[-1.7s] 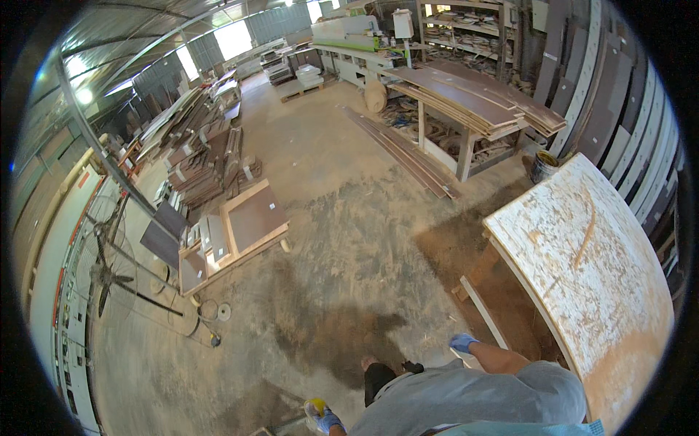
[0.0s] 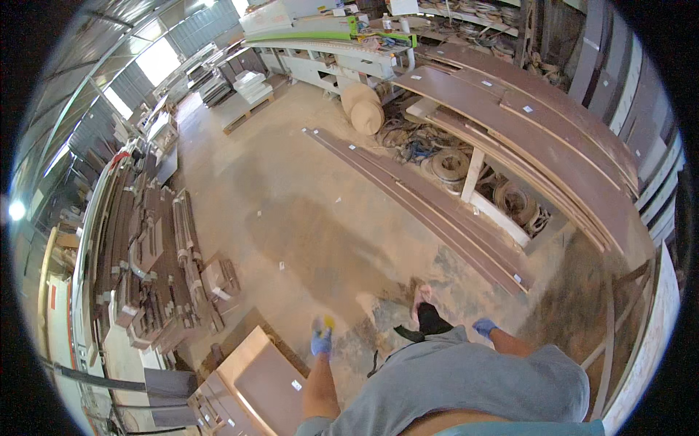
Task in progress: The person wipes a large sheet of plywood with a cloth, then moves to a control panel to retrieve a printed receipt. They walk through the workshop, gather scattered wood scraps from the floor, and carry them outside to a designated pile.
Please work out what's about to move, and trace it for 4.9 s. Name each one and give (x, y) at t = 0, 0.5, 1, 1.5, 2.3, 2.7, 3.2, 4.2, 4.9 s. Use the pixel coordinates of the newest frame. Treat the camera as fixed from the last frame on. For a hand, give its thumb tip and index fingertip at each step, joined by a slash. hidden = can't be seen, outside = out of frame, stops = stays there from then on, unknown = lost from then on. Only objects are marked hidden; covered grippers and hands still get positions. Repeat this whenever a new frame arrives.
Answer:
yellow tape roll: (325, 324) (374, 209) (356, 146) (396, 46) (410, 31) (410, 31) (410, 31) hidden hidden
left hand: (332, 333)/(322, 328) (374, 217)/(370, 220) (354, 153)/(356, 152) (342, 145)/(340, 148) (335, 141)/(332, 147) (335, 131)/(334, 134) (370, 132)/(369, 134) (477, 228)/(475, 227) (561, 307)/(559, 304)
right hand: (470, 329)/(473, 328) (400, 202)/(399, 196) (361, 149)/(361, 145) (399, 50)/(404, 49) (411, 45)/(412, 40) (391, 95)/(393, 89) (383, 220)/(383, 226) (476, 306)/(471, 308) (527, 388)/(520, 391)

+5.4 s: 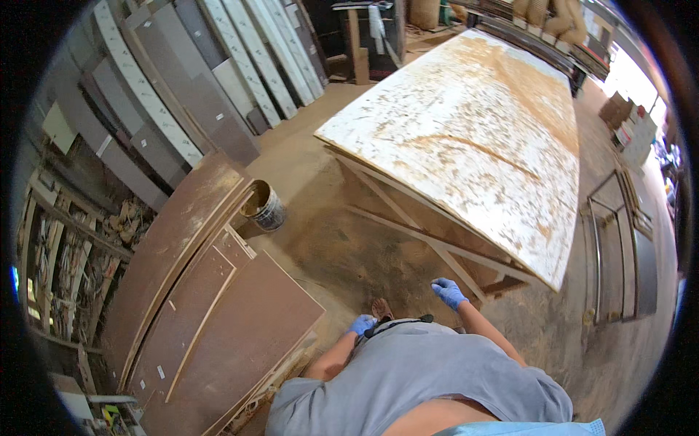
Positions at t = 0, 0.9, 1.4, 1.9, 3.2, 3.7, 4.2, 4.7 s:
left hand: (378, 321)/(376, 322) (305, 229)/(300, 229) (236, 182)/(227, 181) (250, 178)/(243, 179) (301, 88)/(300, 91) (327, 78)/(326, 81) (339, 72)/(338, 76) (333, 65)/(332, 68)
right hand: (432, 286)/(431, 284) (351, 142)/(351, 138) (336, 121)/(342, 116) (337, 121)/(342, 118) (346, 84)/(349, 88) (374, 67)/(377, 71) (393, 19)/(396, 19) (381, 6)/(384, 4)

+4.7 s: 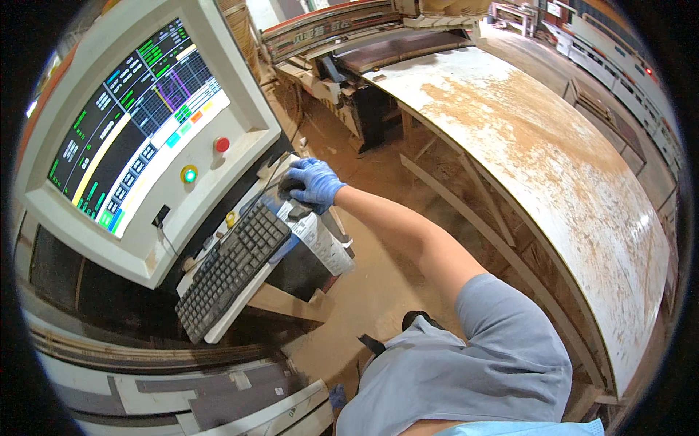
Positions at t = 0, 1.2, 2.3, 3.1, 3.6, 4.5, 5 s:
white printed label strip: (321, 242) (321, 242) (321, 242) (321, 242) (321, 242) (329, 248) (335, 263)
left hand: (348, 383)/(346, 383) (360, 380)/(359, 379) (358, 381)/(353, 377) (360, 380)/(360, 382) (347, 352)/(345, 349) (349, 270)/(331, 263) (334, 276)/(338, 274)
right hand: (294, 192)/(290, 177) (302, 185)/(294, 175) (299, 186)/(291, 177) (299, 182)/(296, 171) (332, 239)/(337, 229) (353, 268)/(358, 267) (366, 268)/(363, 273)

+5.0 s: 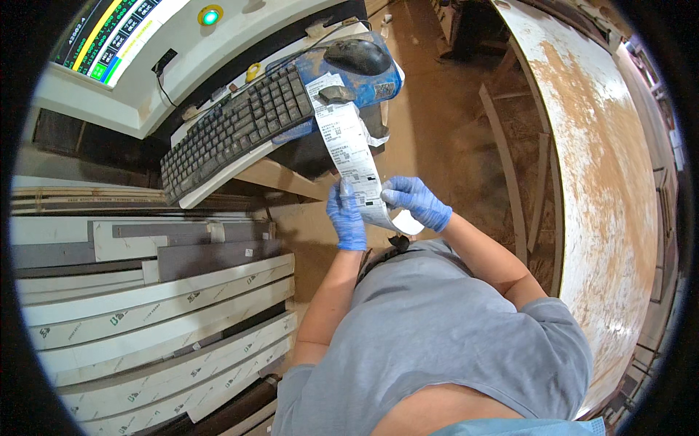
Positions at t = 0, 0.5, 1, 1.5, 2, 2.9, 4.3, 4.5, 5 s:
white printed label strip: (355, 163) (357, 163) (355, 160) (397, 110) (383, 182) (370, 176) (358, 171) (357, 168) (355, 165)
left hand: (345, 182)/(351, 180) (346, 186)/(358, 185) (352, 213)/(341, 190) (336, 173)/(350, 161) (344, 166)/(359, 160) (347, 166)/(355, 158) (340, 171)/(349, 171) stops
right hand: (385, 195)/(378, 195) (385, 205)/(380, 199) (367, 203)/(379, 143) (394, 129)/(383, 129) (393, 183)/(384, 170) (373, 176)/(375, 159) (375, 167)/(371, 174) stops

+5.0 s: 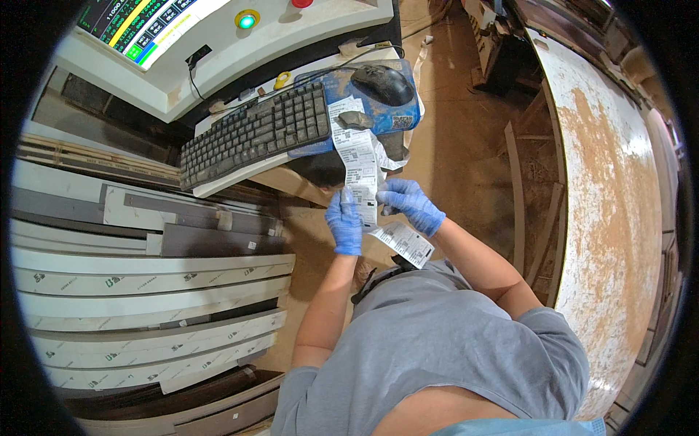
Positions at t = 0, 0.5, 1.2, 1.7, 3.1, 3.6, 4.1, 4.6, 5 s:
white printed label strip: (363, 190) (363, 189) (364, 185) (354, 180) (370, 176) (349, 214) (371, 244) (431, 351) outside
left hand: (347, 190)/(356, 192) (348, 190)/(358, 191) (350, 187)/(361, 187) (336, 187)/(339, 190) (358, 165)/(360, 166) (346, 210)/(348, 203) (369, 246)/(375, 235) (441, 341)/(452, 333) outside
right hand: (379, 195)/(378, 197) (378, 194)/(374, 198) (377, 194)/(375, 199) (383, 192)/(388, 190) (352, 118)/(362, 106) (386, 199)/(389, 185) (370, 292)/(379, 285) (406, 382)/(409, 377) outside

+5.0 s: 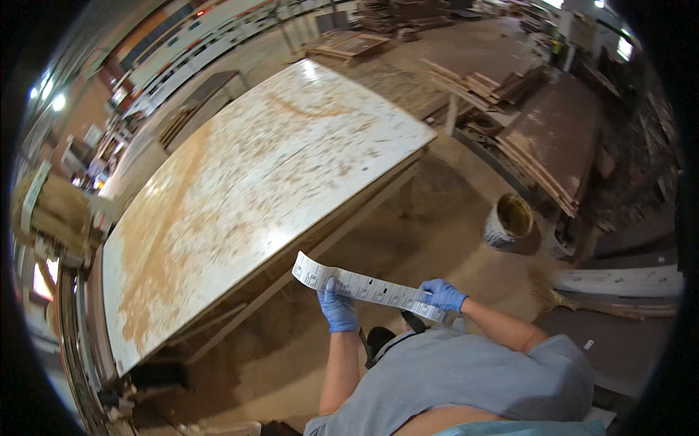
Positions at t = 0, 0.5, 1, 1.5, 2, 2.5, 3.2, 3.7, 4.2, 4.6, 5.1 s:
white printed label strip: (366, 288) (412, 193) (429, 146) (425, 116) (398, 84) (398, 72) (401, 68) (376, 63) (353, 59) (361, 51) (358, 47)
short narrow brown board: (497, 68) (497, 68) (497, 68) (497, 68) (503, 66) (504, 67) (512, 71) stops
left hand: (332, 281)/(325, 273) (381, 171)/(379, 168) (401, 123)/(399, 122) (400, 102)/(396, 104) (393, 78)/(389, 81) (395, 66)/(391, 70) (397, 64)/(393, 67) (369, 56)/(367, 61) (351, 55)/(348, 59) (354, 47)/(352, 50) (352, 43)/(353, 48)
right hand: (417, 298)/(420, 295) (457, 218)/(459, 220) (469, 175)/(469, 178) (486, 112)/(490, 112) (486, 84)/(502, 86) (483, 83)/(497, 83) (458, 73)/(464, 70) (411, 65)/(415, 62) (384, 65)/(387, 66) (380, 48)/(382, 53) (364, 48)/(364, 52)

